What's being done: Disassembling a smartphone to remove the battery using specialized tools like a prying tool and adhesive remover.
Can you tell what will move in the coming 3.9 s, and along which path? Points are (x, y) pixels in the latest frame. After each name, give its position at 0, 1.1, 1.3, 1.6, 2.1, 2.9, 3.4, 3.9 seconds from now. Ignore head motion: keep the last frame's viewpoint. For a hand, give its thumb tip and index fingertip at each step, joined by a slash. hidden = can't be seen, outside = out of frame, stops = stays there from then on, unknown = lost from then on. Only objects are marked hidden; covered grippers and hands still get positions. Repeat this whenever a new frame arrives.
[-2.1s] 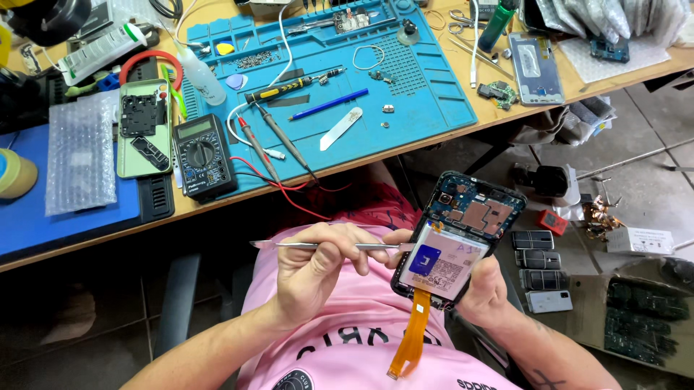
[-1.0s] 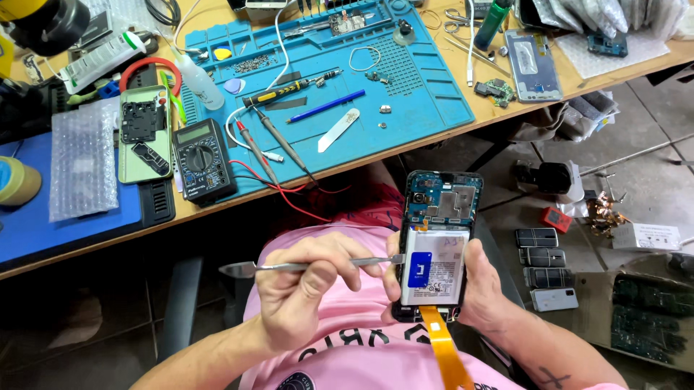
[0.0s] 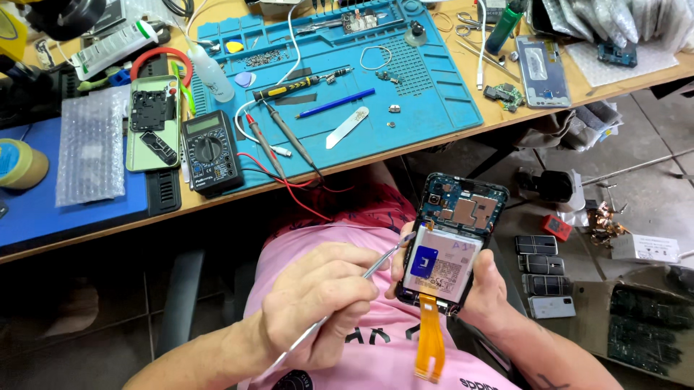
opened smartphone with orange flex cable: (451, 244) (456, 247) (456, 247) (454, 247) (432, 241) (424, 227) (420, 219) (416, 226)
double-ended metal spudger: (334, 311) (338, 260) (340, 255) (337, 253) (319, 231) (293, 367) hidden hidden
left hand: (360, 307)/(373, 293) (342, 268)/(370, 269) (339, 262)/(368, 264) (340, 261)/(366, 263) (326, 230)/(344, 245) (366, 371)/(402, 346) (324, 389)/outside outside
right hand: (489, 256)/(403, 235) (499, 258)/(404, 245) (500, 254)/(400, 256) (498, 253)/(401, 256) (491, 240)/(385, 249) (459, 236)/(391, 223) (448, 226)/(395, 224) (427, 246)/(424, 177)

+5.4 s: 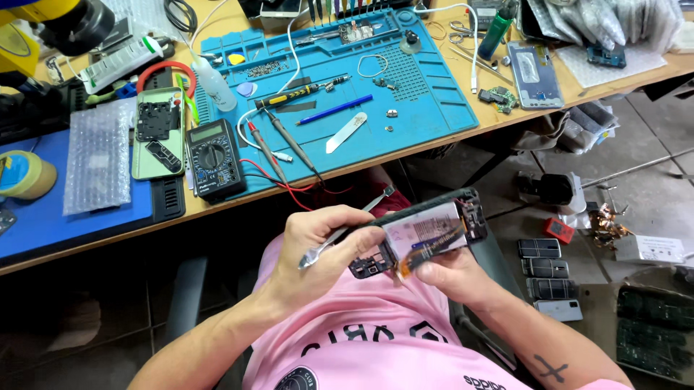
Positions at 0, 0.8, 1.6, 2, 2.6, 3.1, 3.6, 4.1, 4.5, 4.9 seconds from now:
opened smartphone with orange flex cable: (418, 234) (428, 255) (429, 265) (420, 268) (408, 255) (434, 253) (437, 256) (441, 254) (435, 260) (433, 260)
double-ended metal spudger: (347, 227) (361, 302) (377, 316) (386, 311) (267, 209) (313, 117) (317, 123) (326, 126) (381, 274) (382, 272)
flat silver pry blade: (346, 132) (346, 132) (346, 132) (346, 132) (346, 132) (346, 132) (355, 117) (363, 119) hidden hidden
left hand: (380, 233)/(380, 228) (397, 315)/(390, 287) (395, 316)/(388, 307) (408, 316)/(393, 306) (283, 200)/(305, 215) (344, 135)/(333, 128) (341, 130)/(333, 125) (346, 130)/(337, 127) (403, 252)/(406, 245) (398, 249)/(399, 250)
right hand: (410, 272)/(400, 244) (406, 282)/(391, 235) (398, 287)/(392, 246) (396, 289)/(393, 243) (407, 254)/(387, 220) (415, 262)/(398, 220) (415, 270)/(402, 227) (417, 264)/(406, 224) (410, 264)/(405, 235) (403, 284)/(407, 235)

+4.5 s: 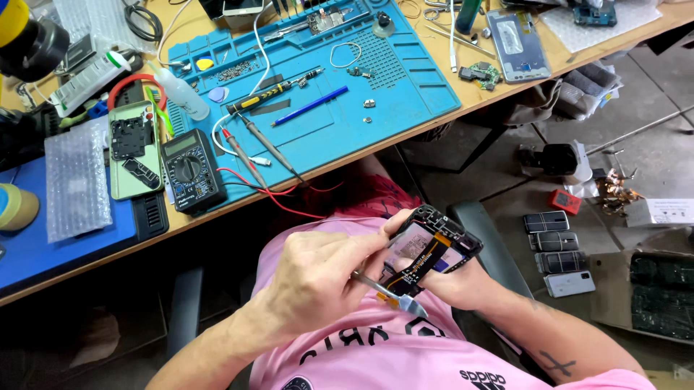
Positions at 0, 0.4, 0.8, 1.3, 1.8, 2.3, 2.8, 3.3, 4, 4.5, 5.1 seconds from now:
opened smartphone with orange flex cable: (421, 253) (416, 255) (409, 271) (415, 272) (414, 274) (409, 255) (411, 267) (408, 269) (411, 250) (408, 272) (411, 243)
double-ended metal spudger: (360, 276) (363, 273) (363, 278) (348, 259) (349, 246) (358, 268) (340, 247) (344, 243) (358, 273) (341, 249) (346, 247)
left hand: (382, 251)/(384, 244) (377, 248)/(379, 249) (365, 257)/(368, 266) (366, 248)/(369, 255) (369, 247)/(369, 253) (370, 252)/(370, 253) (374, 249)/(363, 257) (378, 253)/(366, 262) (359, 244)/(359, 265) (373, 255)/(366, 261) (366, 243)/(355, 243)
right hand: (395, 260)/(389, 230) (388, 283)/(389, 231) (388, 279)/(382, 250) (392, 287)/(385, 241) (391, 292)/(393, 239) (390, 291)/(398, 223) (401, 298)/(393, 226) (386, 300)/(381, 232) (381, 280)/(398, 220) (395, 314)/(385, 239) (383, 281)/(396, 214)

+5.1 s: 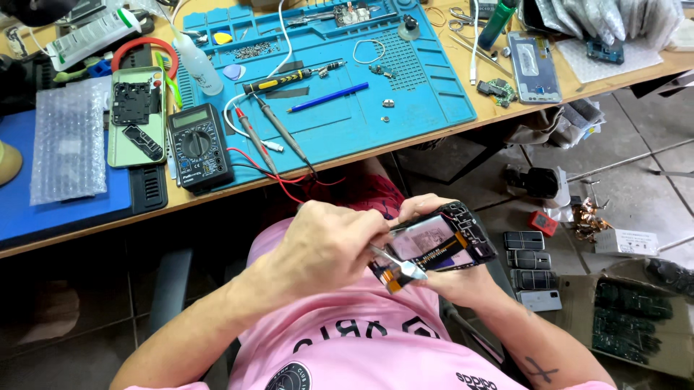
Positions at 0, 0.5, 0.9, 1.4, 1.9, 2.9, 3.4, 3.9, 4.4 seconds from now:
opened smartphone with orange flex cable: (429, 245) (428, 250) (428, 246) (424, 254) (438, 253) (423, 264) (423, 269) (419, 259) (431, 249)
double-ended metal spudger: (363, 242) (328, 121) (326, 96) (334, 263) (378, 303) (342, 223) (339, 205) (339, 226) (386, 304)
flat silver pry blade: hidden (354, 120) (337, 119) stops
left hand: (384, 240)/(373, 239) (353, 121)/(344, 127) (345, 94)/(342, 101) (359, 260)/(363, 254) (393, 300)/(378, 295) (351, 219)/(337, 235) (348, 200)/(338, 213) (351, 223)/(345, 238) (410, 311)/(389, 292)
right hand: (397, 279)/(417, 215) (413, 283)/(429, 206) (422, 276)/(424, 199) (410, 288)/(417, 217) (405, 290)/(428, 221) (411, 300)/(409, 230) (415, 315)/(410, 233) (413, 303)/(412, 218) (404, 295)/(431, 216)

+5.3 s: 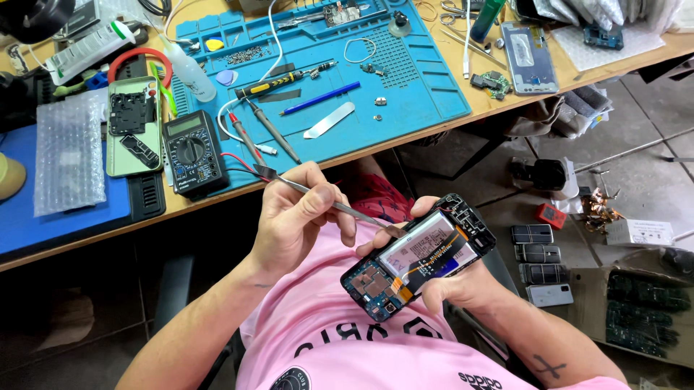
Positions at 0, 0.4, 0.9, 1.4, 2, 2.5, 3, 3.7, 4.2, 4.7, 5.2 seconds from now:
opened smartphone with orange flex cable: (419, 257) (418, 240) (425, 244) (439, 257) (433, 258) (434, 248) (433, 263) (441, 262) (429, 273) (437, 271) (432, 275)
double-ended metal spudger: (329, 202) (319, 280) (371, 315) (335, 311) (323, 207) (317, 256) (330, 215) (322, 241) (329, 227) (309, 244) (305, 278)
left hand: (328, 192)/(326, 207) (352, 266)/(354, 264) (400, 305)/(372, 304) (361, 303)/(358, 292) (321, 193)/(317, 211) (341, 255)/(347, 254) (329, 201)/(327, 220) (334, 241)/(341, 244) (318, 215)/(330, 229) (305, 249)/(330, 249) (314, 261)/(339, 279)
right hand: (438, 306)/(414, 218) (424, 286)/(416, 200) (404, 299)/(428, 214) (411, 318)/(448, 228) (431, 319)/(441, 224) (426, 301)/(438, 215) (446, 323)/(432, 227) (445, 318)/(443, 227) (395, 279)/(423, 276) (413, 312)/(451, 257) (406, 319)/(443, 256)

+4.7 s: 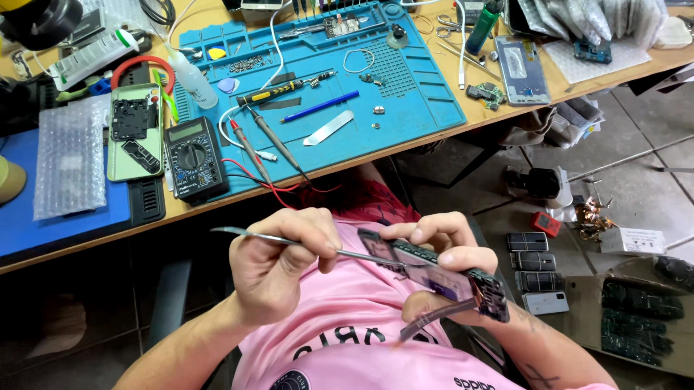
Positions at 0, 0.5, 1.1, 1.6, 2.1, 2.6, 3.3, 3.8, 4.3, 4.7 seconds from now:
opened smartphone with orange flex cable: (434, 274) (429, 278) (416, 286) (386, 270) (382, 264) (385, 274) (384, 268) (387, 272) (388, 267) (386, 282)
double-ended metal spudger: (309, 247) (305, 280) (299, 254) (303, 225) (298, 231) (305, 228) (294, 252) (305, 245) (300, 259) (304, 234)
left hand: (306, 251)/(330, 252) (314, 263)/(339, 281) (314, 254)/(331, 265) (295, 213)/(313, 229) (300, 221)/(317, 232) (306, 219)/(321, 231) (306, 251)/(320, 253) (312, 242)/(328, 247) (311, 259)/(325, 258) (306, 228)/(324, 237)
right hand: (411, 315)/(447, 261) (404, 322)/(440, 260) (403, 336)/(408, 264) (387, 299)/(376, 239) (370, 281)/(373, 234) (381, 308)/(373, 240) (372, 280)/(370, 241) (380, 282)/(371, 243) (378, 279)/(370, 241) (379, 325)/(361, 259)

